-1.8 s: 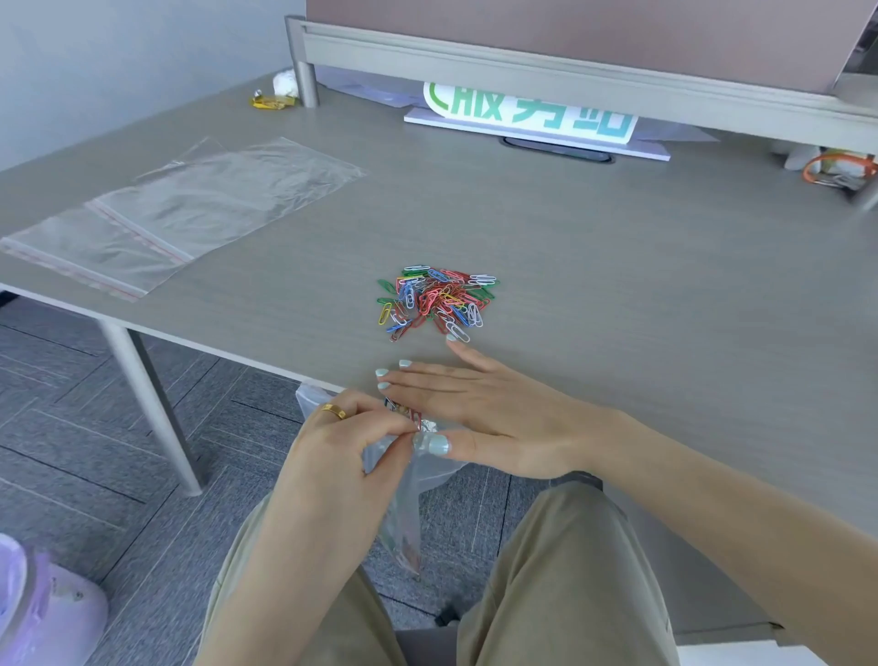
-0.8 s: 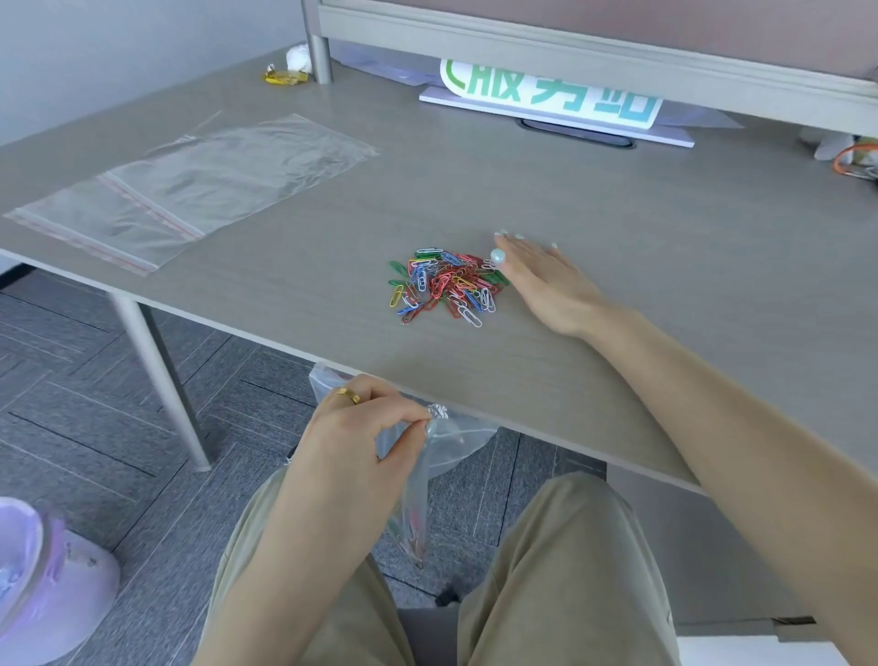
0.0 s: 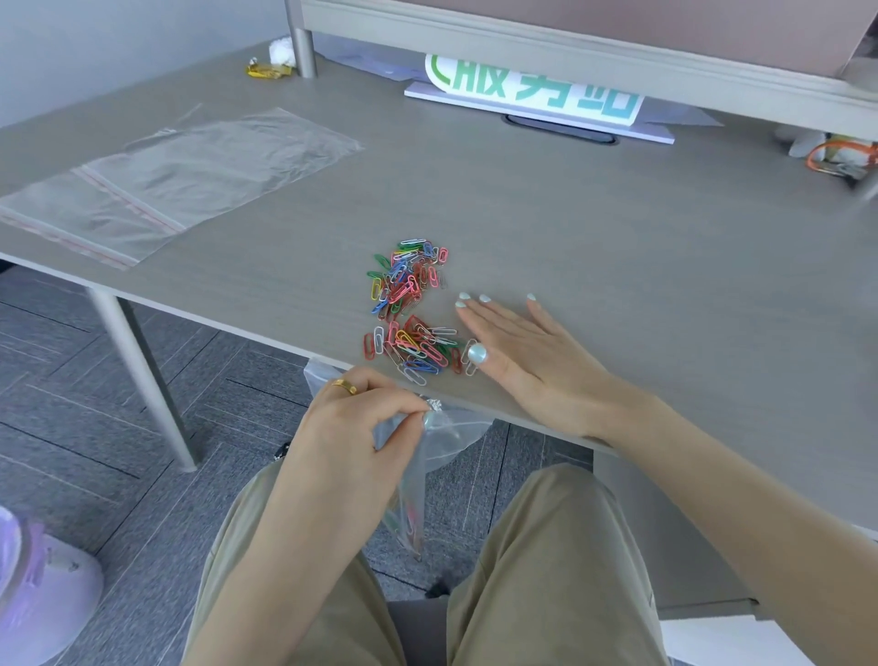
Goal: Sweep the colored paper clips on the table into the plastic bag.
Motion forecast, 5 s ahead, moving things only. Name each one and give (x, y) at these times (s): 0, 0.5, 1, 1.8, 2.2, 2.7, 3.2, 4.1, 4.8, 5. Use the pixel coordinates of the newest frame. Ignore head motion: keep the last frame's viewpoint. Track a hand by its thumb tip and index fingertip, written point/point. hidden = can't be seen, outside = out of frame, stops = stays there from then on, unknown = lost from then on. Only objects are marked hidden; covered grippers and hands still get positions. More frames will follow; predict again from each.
colored paper clips: (409, 316) (399, 314) (399, 313) (392, 308) (377, 315) (365, 322) (357, 318) (350, 311) stops
clear zip bag: (417, 460) (412, 467) (395, 450) (390, 446) (383, 448) (384, 456) (379, 463) (353, 456) stops
left hand: (421, 416)/(432, 413) (420, 412)/(431, 411) (400, 406)/(405, 406) (391, 403)/(405, 399) (385, 396)/(398, 394) (387, 405)/(398, 401) (389, 407)/(398, 405) (352, 394)/(367, 392) stops
right hand: (474, 347)/(456, 298) (426, 440)/(413, 345) (427, 376)/(417, 304) (416, 257)/(429, 228) (399, 315)/(393, 271) (421, 349)/(415, 293) (399, 437)/(393, 340) (375, 430)/(365, 340) (378, 399)/(364, 322) (371, 412)/(348, 339)

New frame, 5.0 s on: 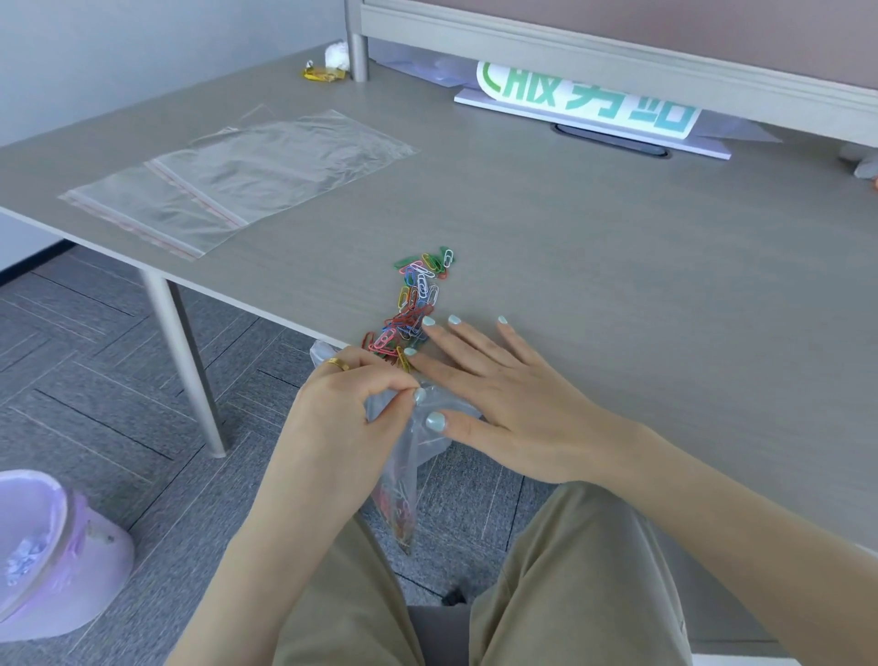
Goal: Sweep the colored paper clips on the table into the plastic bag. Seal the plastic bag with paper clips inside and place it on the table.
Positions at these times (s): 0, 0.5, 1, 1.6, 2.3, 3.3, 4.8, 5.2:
colored paper clips: (413, 313) (412, 308) (401, 303) (401, 312) (418, 350) (385, 361) (396, 558) (207, 514)
clear zip bag: (403, 459) (402, 452) (396, 452) (398, 436) (395, 446) (399, 451) (360, 507) (183, 338)
left hand: (406, 392)/(420, 391) (399, 390)/(415, 391) (399, 389)/(410, 387) (397, 389)/(412, 387) (400, 395)/(412, 396) (406, 396)/(425, 397) (213, 444)/(211, 458) outside
right hand: (429, 416)/(405, 341) (432, 318)/(429, 276) (424, 401)/(392, 336) (390, 251)/(357, 272) (415, 312)/(375, 321) (404, 363)/(365, 330) (445, 426)/(455, 444) (411, 202)/(410, 205)

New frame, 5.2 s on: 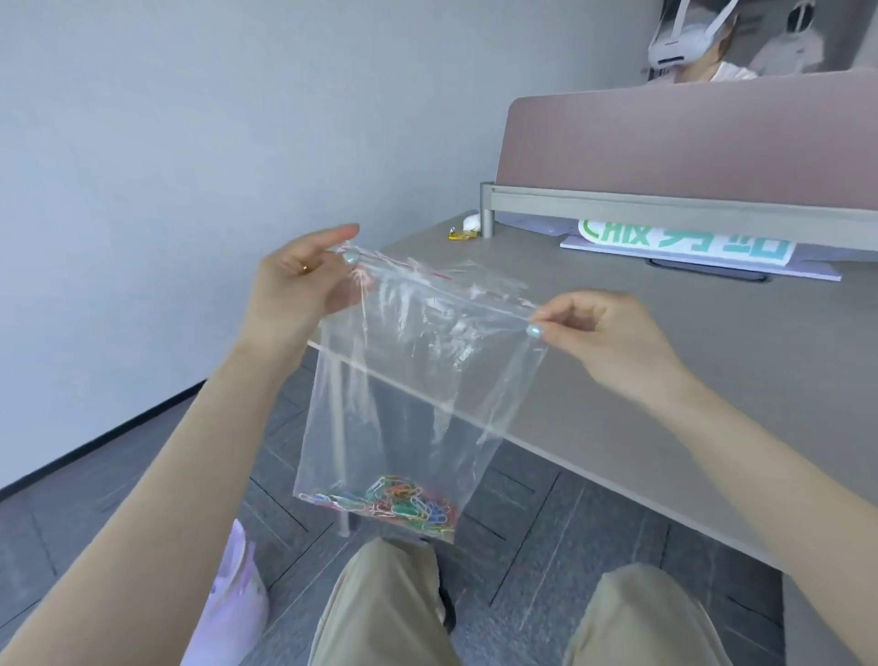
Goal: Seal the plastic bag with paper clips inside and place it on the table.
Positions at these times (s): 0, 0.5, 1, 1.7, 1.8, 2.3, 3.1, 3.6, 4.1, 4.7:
colored paper clips: (398, 504) (503, 283) (518, 309) (538, 343) stops
clear zip bag: (412, 391) (520, 149) (533, 333) (506, 388) (507, 387) (513, 384) stops
left hand: (351, 259)/(360, 230) (440, 62)/(438, 36) (440, 311)/(451, 294) (552, 415)/(549, 431) (552, 413)/(554, 430) (556, 413)/(564, 425) (554, 408)/(561, 415) (559, 410)/(559, 417) (556, 413)/(556, 419) (534, 407)/(537, 418)
right hand: (528, 327)/(528, 329) (645, 81)/(659, 58) (612, 307)/(612, 307) (564, 418)/(557, 414) (563, 419)/(559, 415) (567, 418)/(562, 419) (579, 410)/(572, 411) (573, 418)/(570, 421) (572, 417)/(564, 413) (569, 412)/(566, 420)

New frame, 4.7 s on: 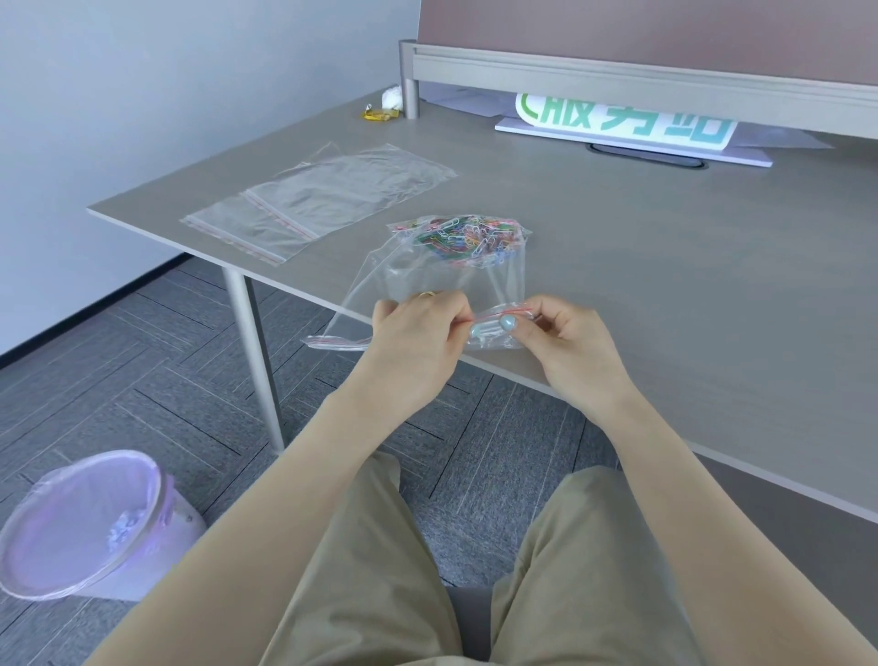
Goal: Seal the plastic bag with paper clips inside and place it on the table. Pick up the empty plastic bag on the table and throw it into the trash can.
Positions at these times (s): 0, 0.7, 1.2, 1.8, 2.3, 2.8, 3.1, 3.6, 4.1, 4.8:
colored paper clips: (466, 236) (466, 236) (466, 236) (464, 239) (470, 257) (462, 237) (550, 233) (567, 255) (567, 255) hidden
clear zip bag: (439, 279) (436, 285) (424, 287) (422, 272) (434, 171) (465, 170) (550, 149) (574, 192) (574, 192) hidden
stack of empty clear zip bags: (320, 199) (320, 199) (320, 199) (320, 199) (320, 199) (320, 199) (320, 199) (320, 199) (310, 202) (104, 275)
left hand: (461, 311)/(464, 323) (361, 300)/(356, 311) (303, 294)/(303, 308) (310, 296)/(308, 306) (376, 247)/(350, 202) (426, 140)/(426, 152) (484, 91)/(504, 86) (297, 180)/(280, 165) (278, 172)/(261, 186) (33, 175)/(75, 187)
right hand: (501, 314)/(497, 324) (513, 299)/(512, 312) (517, 296)/(516, 306) (508, 266)/(504, 278) (535, 145)/(548, 159) (523, 188)/(525, 201) (630, 125)/(629, 141) (463, 121)/(446, 102) (331, 214)/(332, 216) (73, 222)/(77, 126)

